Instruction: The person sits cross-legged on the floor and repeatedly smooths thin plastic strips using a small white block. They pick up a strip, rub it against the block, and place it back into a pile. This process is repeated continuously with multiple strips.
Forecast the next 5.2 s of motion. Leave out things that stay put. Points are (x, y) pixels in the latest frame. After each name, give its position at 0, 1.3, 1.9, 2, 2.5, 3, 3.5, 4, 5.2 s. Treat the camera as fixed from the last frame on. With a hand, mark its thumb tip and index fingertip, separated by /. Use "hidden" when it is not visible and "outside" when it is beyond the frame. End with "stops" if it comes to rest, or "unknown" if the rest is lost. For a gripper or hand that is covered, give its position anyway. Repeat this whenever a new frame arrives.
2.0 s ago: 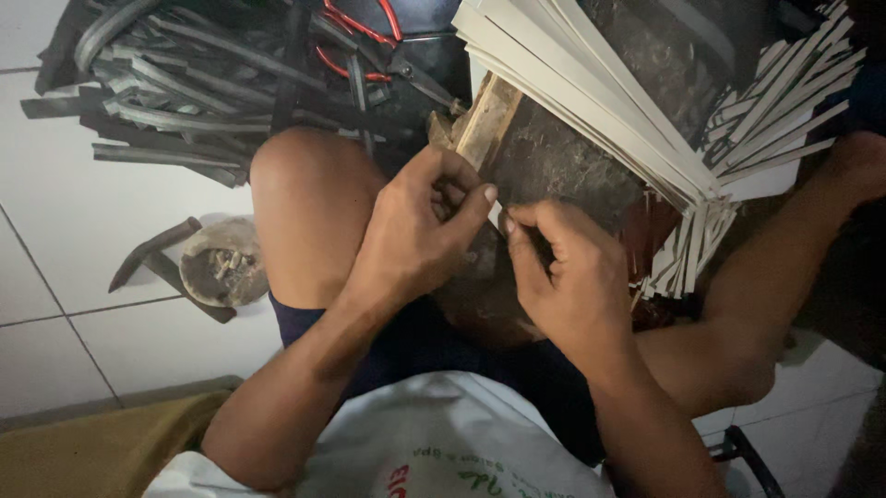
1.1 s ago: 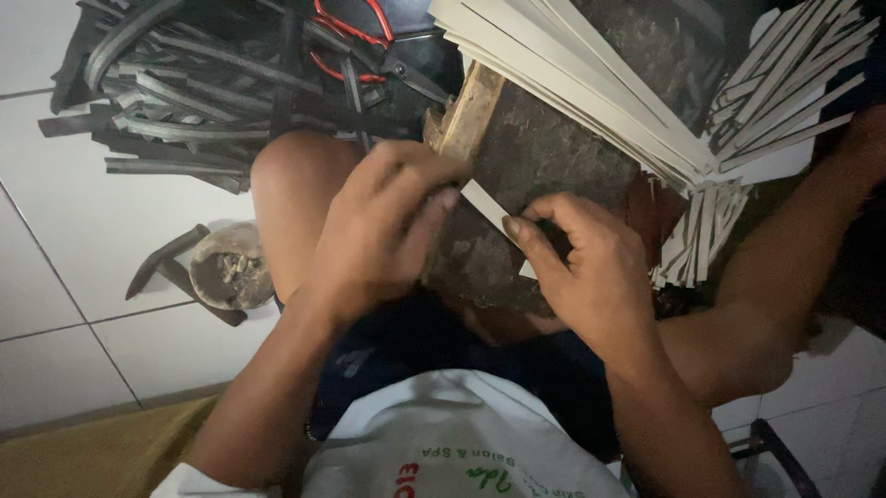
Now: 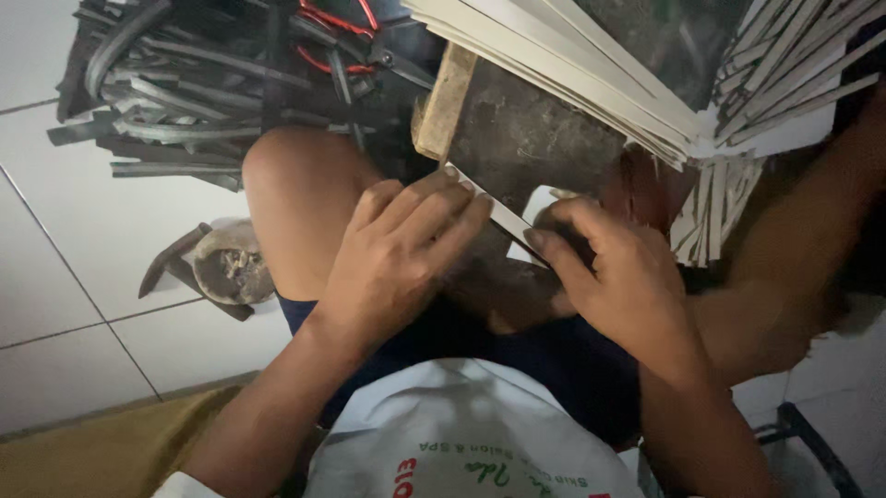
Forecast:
cream strip with black backing: (512, 225) (494, 213) (501, 213) (503, 215) (500, 214) (480, 197) (475, 193) (447, 178) (446, 180)
left hand: (454, 244)/(481, 199) (451, 238)/(470, 192) (463, 242)/(498, 209) (468, 252)/(496, 211) (476, 262)/(503, 218) (491, 268)/(524, 227) (503, 272)/(530, 232) (503, 273)/(528, 230) (520, 285)/(556, 251)
right hand: (535, 241)/(542, 228) (532, 238)/(537, 211) (540, 245)/(546, 231) (538, 247)/(547, 234) (563, 263)/(575, 241) (567, 257)/(573, 248) (566, 254)/(577, 244) (568, 258)/(573, 243) (584, 289)/(571, 269)

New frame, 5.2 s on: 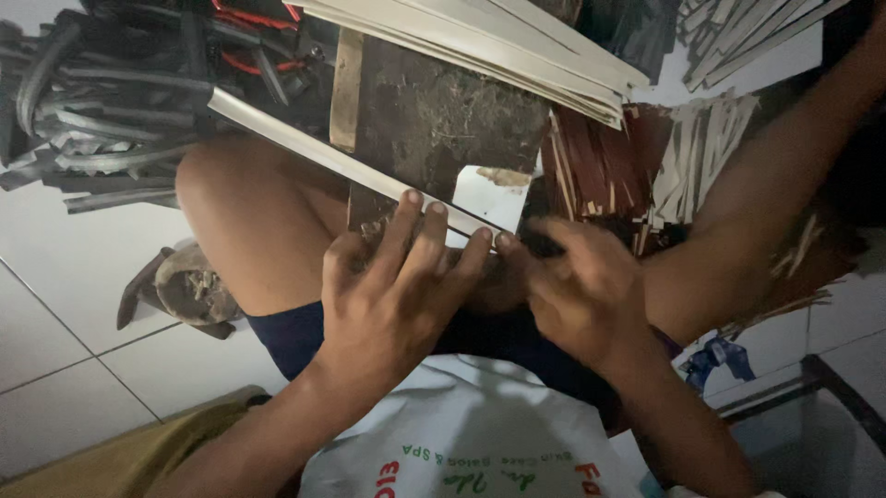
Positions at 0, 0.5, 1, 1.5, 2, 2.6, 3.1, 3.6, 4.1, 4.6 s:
cream strip with black backing: (357, 172) (360, 179) (358, 183) (556, 296) (564, 286) outside hidden hidden hidden hidden
black strip: hidden hidden hidden hidden hidden hidden hidden hidden (408, 237) (435, 231)
left hand: (451, 274)/(482, 232) (397, 246)/(406, 208) (312, 181)/(234, 99) (581, 320)/(548, 314) (606, 177)/(588, 172) (570, 224)/(566, 135) (347, 186)/(341, 155) (301, 219)/(293, 185) (321, 199)/(317, 170) (341, 215)/(323, 174)
right hand: (531, 268)/(512, 249) (486, 261)/(480, 243) (483, 288)/(496, 262) (548, 340)/(535, 328) (572, 362)/(563, 371) (788, 182)/(757, 178) outside outside (488, 274)/(470, 252) (425, 26)/outside

